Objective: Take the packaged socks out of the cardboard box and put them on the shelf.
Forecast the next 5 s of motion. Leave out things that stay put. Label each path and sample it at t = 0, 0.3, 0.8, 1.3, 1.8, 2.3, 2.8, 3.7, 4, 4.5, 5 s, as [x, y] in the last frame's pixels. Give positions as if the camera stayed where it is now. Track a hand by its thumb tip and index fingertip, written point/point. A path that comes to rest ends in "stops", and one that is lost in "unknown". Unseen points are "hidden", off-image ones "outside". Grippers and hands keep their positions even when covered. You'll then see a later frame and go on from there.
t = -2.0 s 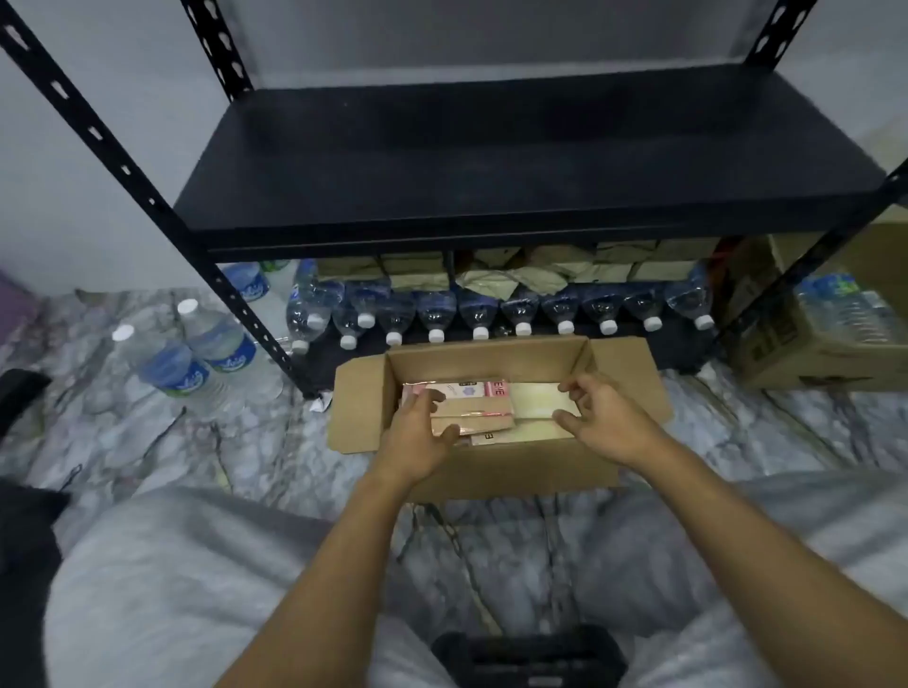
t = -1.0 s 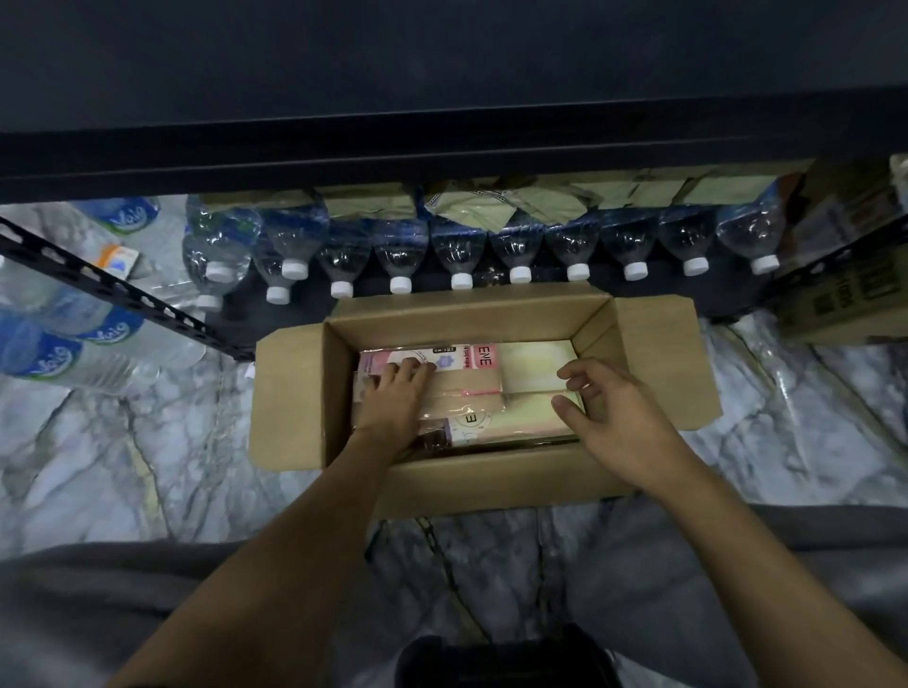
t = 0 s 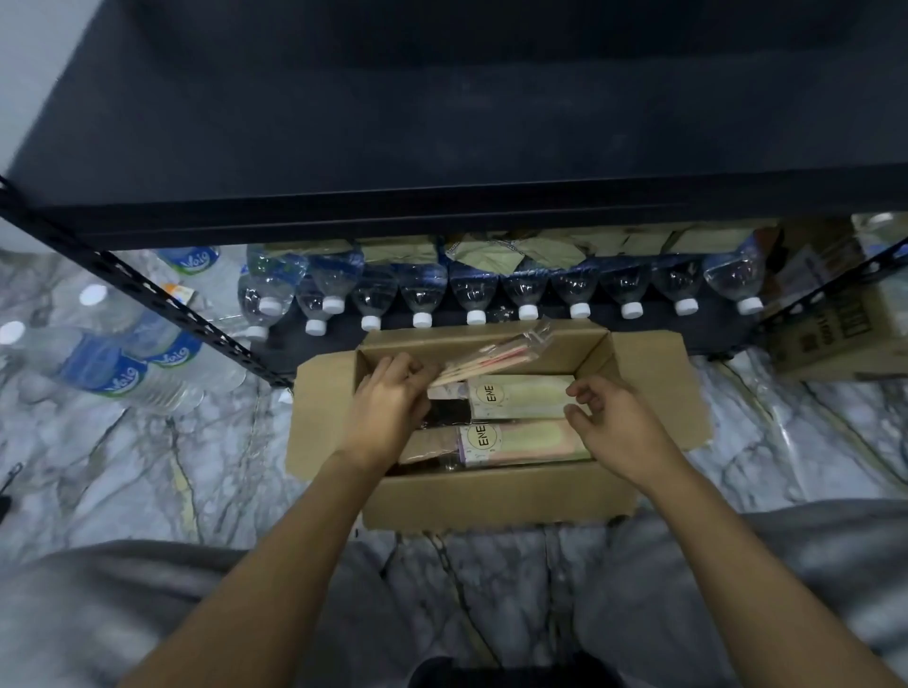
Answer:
beige stocking packs with pink label: [468, 366] [425, 365] [411, 372] [411, 366] [403, 354] [406, 354] [406, 353] [408, 355] [408, 358] [412, 358] [387, 346]
green packs of white socks: [525, 396] [525, 396] [525, 396] [525, 396] [525, 396] [523, 397] [520, 397] [519, 389] [512, 386] [508, 384] [506, 368]
left hand: [415, 401]/[435, 366] [361, 398]/[374, 369] [349, 417]/[360, 388] [356, 404]/[367, 378] [353, 389]/[360, 367] [350, 394]/[359, 369] [352, 392]/[362, 369] [355, 393]/[364, 370] [354, 399]/[364, 374] [358, 397]/[367, 371] [340, 390]/[345, 363]
right hand: [567, 408]/[566, 394] [567, 429]/[566, 412] [546, 430]/[547, 406] [516, 426]/[513, 391] [487, 430]/[482, 387] [494, 423]/[490, 388] [510, 419]/[500, 388] [511, 404]/[510, 385] [521, 392]/[510, 375] [527, 396]/[529, 387] [529, 390]/[528, 376]

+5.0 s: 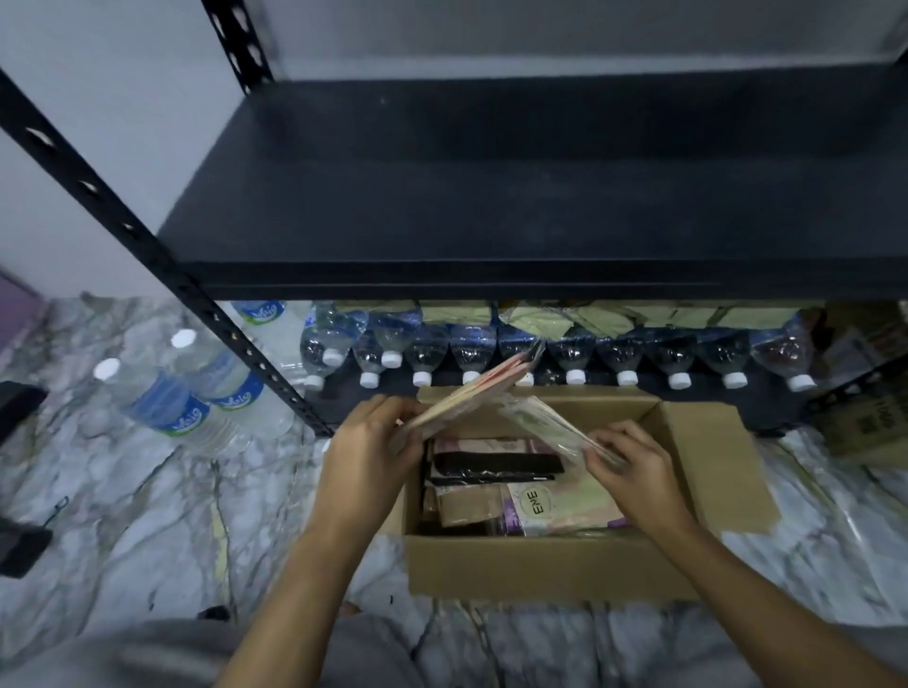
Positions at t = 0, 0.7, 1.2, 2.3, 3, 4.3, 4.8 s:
beige stocking packs with pink label: [461, 400] [239, 145] [292, 97] [292, 164] [284, 146] [298, 186] [298, 186]
green packs of white socks: [560, 430] [593, 138] [432, 105] [474, 172] [427, 148] [434, 176] [434, 176]
left hand: [414, 440]/[421, 414] [201, 255]/[183, 219] [245, 132]/[268, 127] [319, 235]/[266, 185] [322, 213]/[269, 172] [488, 494]/[480, 463] [488, 484]/[489, 446]
right hand: [589, 454]/[588, 439] [662, 155]/[669, 105] [482, 117]/[473, 110] [479, 225]/[531, 179] [400, 193]/[468, 167] [595, 488]/[592, 464] [595, 504]/[589, 483]

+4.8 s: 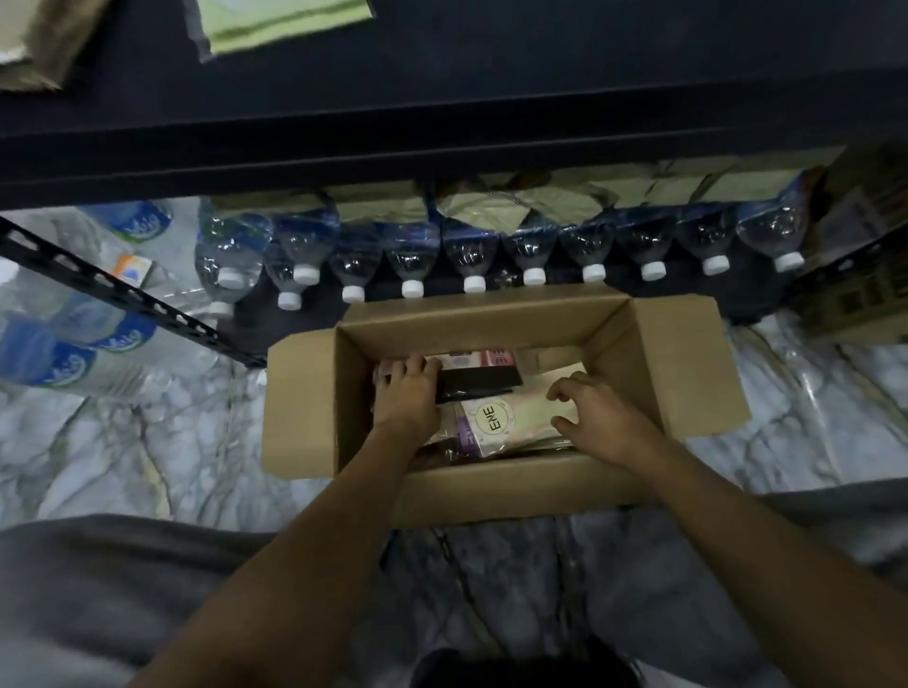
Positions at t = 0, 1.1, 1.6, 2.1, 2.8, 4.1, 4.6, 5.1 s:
black stocking packs with pink label: [451, 377] [436, 362] [390, 367] [394, 374] [394, 380] outside outside outside
green and purple packs of pink socks: [525, 416] [525, 416] [525, 416] [525, 415] [535, 422] [519, 299] [508, 274] [503, 202]
left hand: [437, 407]/[438, 365] [387, 412]/[394, 386] [329, 415]/[330, 392] [352, 422]/[347, 406] [350, 438]/[352, 411] outside outside outside
right hand: [552, 421]/[547, 398] [552, 414]/[551, 393] [541, 424]/[544, 397] [519, 404]/[507, 367] [529, 412]/[530, 390] [562, 287]/[553, 259] [556, 289]/[582, 228] [596, 235]/[565, 178]

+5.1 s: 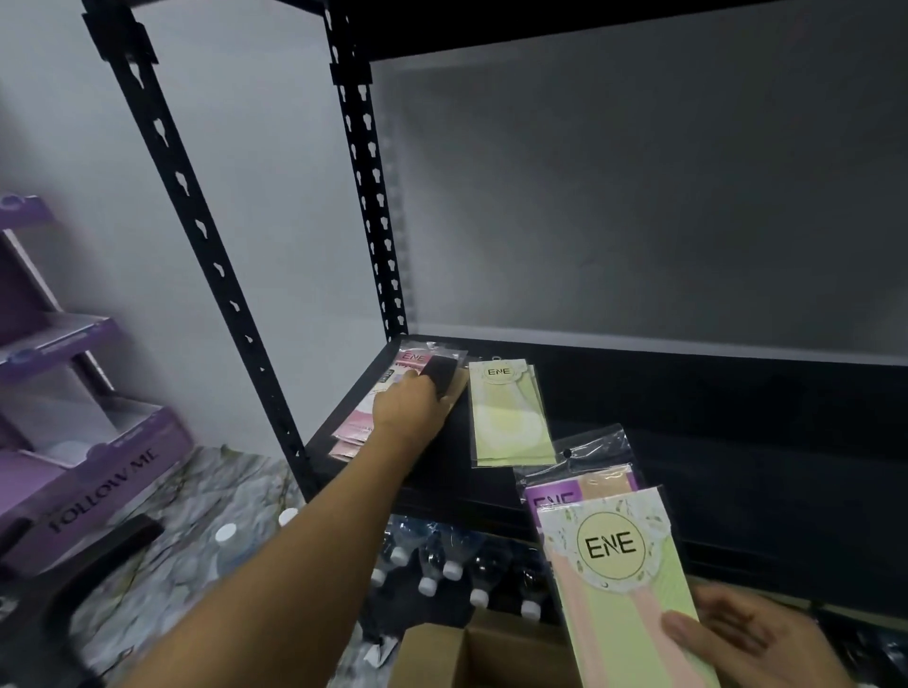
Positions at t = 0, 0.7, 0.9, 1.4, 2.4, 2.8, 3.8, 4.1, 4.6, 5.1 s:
black stocking packs with pink label: [409, 390] [407, 393] [398, 400] [393, 415] stops
green and purple packs of pink socks: [627, 603] [573, 490] [541, 435] [519, 419] [514, 444] stops
beige stocking packs with pink label: outside outside outside outside outside outside outside outside outside [487, 685]
left hand: [448, 387]/[423, 404] [408, 417]/[403, 400] [377, 451]/[366, 431] [388, 476]/[376, 445] outside outside outside outside outside/[465, 682] outside/[464, 675]
right hand: [674, 660]/[661, 615] [587, 464]/[591, 460] [554, 411]/[557, 415] [530, 392]/[550, 395] outside outside outside outside outside outside

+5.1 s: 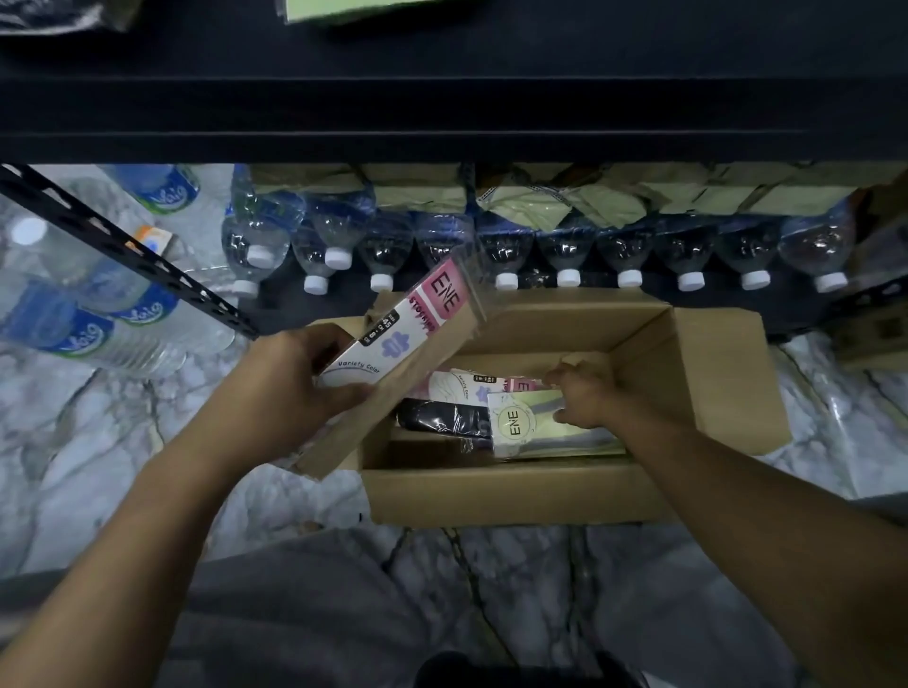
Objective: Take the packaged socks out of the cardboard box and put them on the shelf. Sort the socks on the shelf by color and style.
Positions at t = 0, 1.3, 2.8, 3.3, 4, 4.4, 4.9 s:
beige stocking packs with pink label: [390, 363] [390, 330] outside outside outside outside outside
green packs of gray socks: [553, 424] [558, 399] outside outside outside outside outside
left hand: [369, 388]/[364, 359] [369, 358]/[359, 336] outside outside outside [391, 312]/[362, 269] [457, 419]/[435, 383]
right hand: [554, 416]/[543, 377] [559, 407]/[554, 387] outside outside outside [586, 203]/[604, 160] [572, 408]/[576, 381]

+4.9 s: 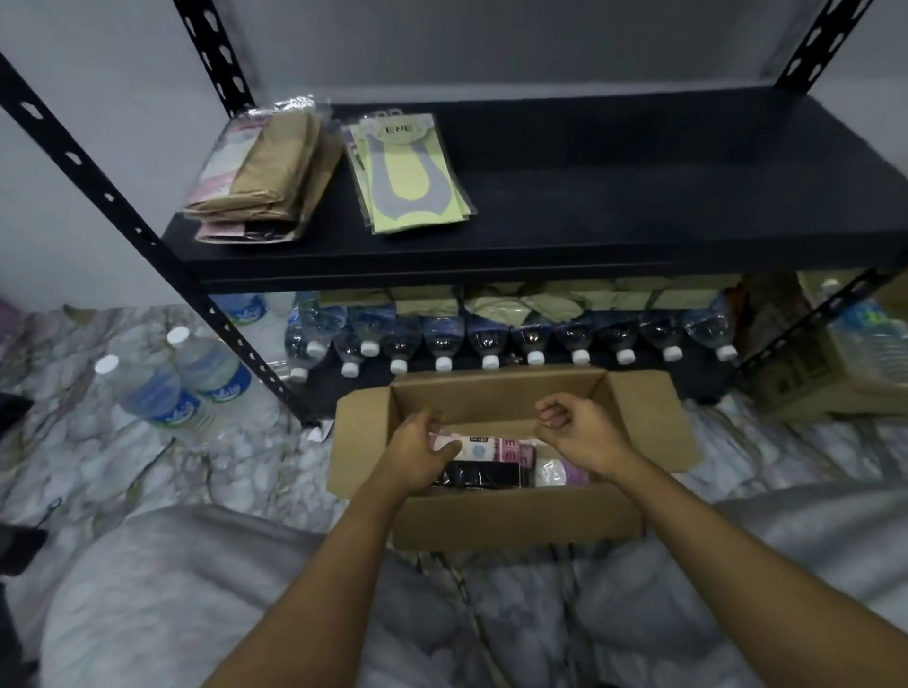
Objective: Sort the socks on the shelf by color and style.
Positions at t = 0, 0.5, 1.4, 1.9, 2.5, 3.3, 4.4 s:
black stocking packs with pink label: [480, 462] [480, 462] [477, 480] [476, 424] [421, 429] [415, 423] [409, 422]
sock packs with purple label: [559, 468] [559, 468] [559, 468] [559, 468] [559, 468] [525, 479] [534, 424]
left hand: [457, 445]/[441, 424] [471, 458]/[463, 435] [464, 480]/[462, 455] [465, 430]/[461, 415] [405, 456]/[392, 441] [401, 449]/[397, 429] [392, 444]/[384, 424]
right hand: [532, 428]/[534, 412] [536, 449]/[538, 435] [553, 455]/[553, 446] [573, 415]/[572, 407] [535, 451]/[536, 440] [539, 464]/[529, 441] [554, 433]/[556, 427]

